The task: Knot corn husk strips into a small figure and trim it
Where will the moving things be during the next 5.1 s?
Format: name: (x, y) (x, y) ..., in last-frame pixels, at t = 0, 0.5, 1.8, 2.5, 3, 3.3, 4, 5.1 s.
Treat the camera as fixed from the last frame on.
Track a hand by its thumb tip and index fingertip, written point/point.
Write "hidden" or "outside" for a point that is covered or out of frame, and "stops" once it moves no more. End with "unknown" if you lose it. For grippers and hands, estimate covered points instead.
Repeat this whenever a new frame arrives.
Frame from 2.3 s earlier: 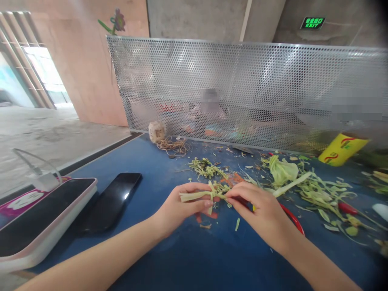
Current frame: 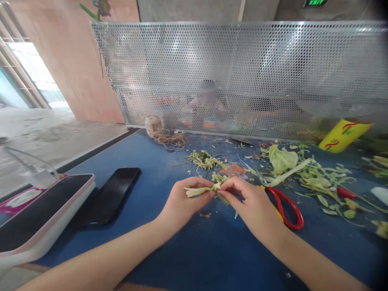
knotted pale green corn husk figure: (210, 191) (210, 189) (209, 193) (209, 193) (212, 200) (214, 197) (215, 192) (212, 189)
left hand: (217, 194)/(215, 191) (216, 190)/(213, 183) (220, 199)/(216, 201) (220, 199)/(217, 196) (224, 209)/(226, 206) (224, 206)/(224, 198) (222, 203)/(221, 199) (219, 196)/(218, 199)
right hand: (223, 192)/(220, 194) (219, 190)/(220, 190) (224, 205)/(218, 207) (225, 217)/(218, 217) (225, 203)/(226, 206) (223, 198)/(228, 202) (220, 193)/(230, 199) (231, 199)/(220, 203)

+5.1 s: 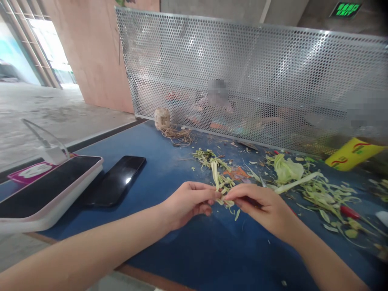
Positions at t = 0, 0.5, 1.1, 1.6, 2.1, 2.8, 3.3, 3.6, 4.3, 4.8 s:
knotted pale green corn husk figure: (218, 188) (226, 190) (237, 193) (234, 202) (227, 212) (226, 207) (228, 205) (228, 205) (230, 201) (230, 201)
left hand: (224, 195)/(222, 198) (230, 205)/(230, 208) (232, 207)/(235, 207) (233, 203)/(232, 210) (230, 206)/(232, 213) (230, 203)/(231, 209) (229, 201)/(231, 207) (229, 213)/(234, 205) (230, 211)/(231, 203) (230, 211)/(231, 200)
right hand: (236, 199)/(225, 202) (233, 200)/(223, 199) (230, 197)/(232, 173) (236, 204)/(230, 202) (237, 216)/(215, 198) (234, 207)/(231, 213) (238, 208)/(232, 213) (238, 206)/(234, 212) (237, 200)/(231, 200) (240, 205)/(240, 213)

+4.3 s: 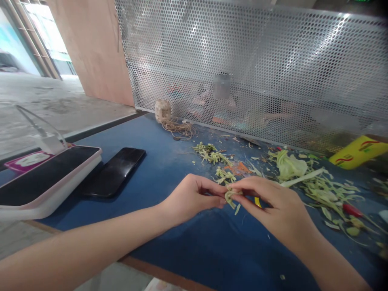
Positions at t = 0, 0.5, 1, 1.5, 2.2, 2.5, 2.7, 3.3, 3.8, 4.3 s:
left hand: (230, 205)/(232, 197) (230, 206)/(232, 195) (231, 203)/(236, 197) (229, 202)/(237, 199) (230, 200)/(237, 197) (229, 200)/(234, 196) (229, 199)/(232, 194) (230, 202)/(236, 195) (228, 202)/(240, 200) (228, 201)/(236, 195)
right hand: (238, 194)/(232, 194) (241, 199)/(241, 208) (240, 199)/(244, 203) (239, 200)/(247, 200) (240, 198)/(246, 199) (239, 197)/(247, 202) (239, 199)/(244, 200) (245, 200)/(247, 204) (239, 199)/(253, 192) (237, 200)/(244, 194)

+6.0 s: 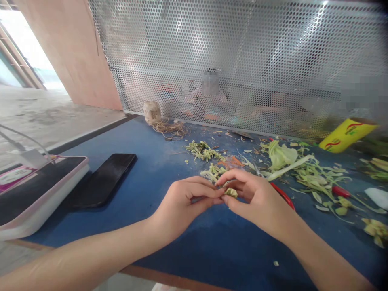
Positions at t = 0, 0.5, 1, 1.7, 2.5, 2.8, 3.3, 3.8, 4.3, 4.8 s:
knotted pale green corn husk figure: (229, 192) (227, 194) (227, 202) (225, 195) (229, 193) (224, 186) (226, 188) (225, 193) stops
left hand: (220, 200)/(228, 201) (224, 208)/(219, 197) (221, 217)/(238, 195) (218, 205)/(220, 179) (221, 206)/(240, 197) (216, 197)/(234, 184) (216, 199)/(233, 188) (218, 204)/(234, 180) (219, 207)/(235, 196) (218, 204)/(233, 191)
right hand: (225, 198)/(218, 186) (222, 202)/(217, 193) (227, 212)/(221, 204) (229, 193)/(215, 186) (230, 211)/(223, 183) (234, 188)/(222, 176) (229, 189)/(226, 184) (225, 195)/(225, 189) (234, 192)/(223, 185) (229, 195)/(219, 181)

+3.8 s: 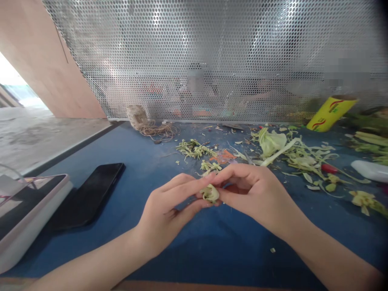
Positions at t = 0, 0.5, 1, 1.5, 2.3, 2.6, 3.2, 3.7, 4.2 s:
knotted pale green corn husk figure: (210, 193) (209, 198) (208, 196) (208, 189) (208, 191) (208, 190) (207, 187) (205, 182) (210, 184)
left hand: (206, 205)/(216, 179) (204, 209)/(216, 197) (205, 205)/(215, 191) (204, 197)/(209, 170) (202, 199)/(211, 172) (203, 198)/(214, 175) (199, 193)/(204, 196) (199, 189)/(199, 190) (201, 192)/(203, 193)
right hand: (211, 195)/(210, 189) (218, 191)/(204, 186) (213, 195)/(202, 182) (212, 190)/(202, 180) (214, 191)/(209, 178) (214, 188)/(211, 164) (217, 179)/(223, 165) (205, 185)/(208, 188) (202, 201)/(199, 177)

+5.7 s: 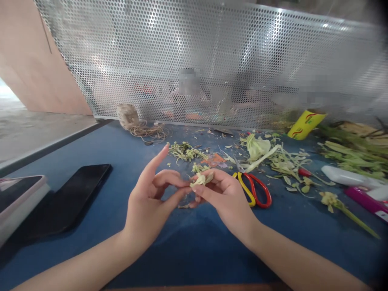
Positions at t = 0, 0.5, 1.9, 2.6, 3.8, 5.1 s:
knotted pale green corn husk figure: (201, 180) (199, 180) (194, 191) (199, 186) (189, 192) (184, 187)
left hand: (188, 188)/(167, 146) (185, 191)/(169, 149) (180, 183)/(188, 181) (189, 189)/(191, 179) (185, 183)/(183, 194) (178, 174)/(173, 190)
right hand: (193, 188)/(197, 183) (194, 185)/(199, 182) (191, 200)/(193, 199) (190, 194)/(194, 190) (194, 193)/(197, 180) (196, 188)/(195, 188)

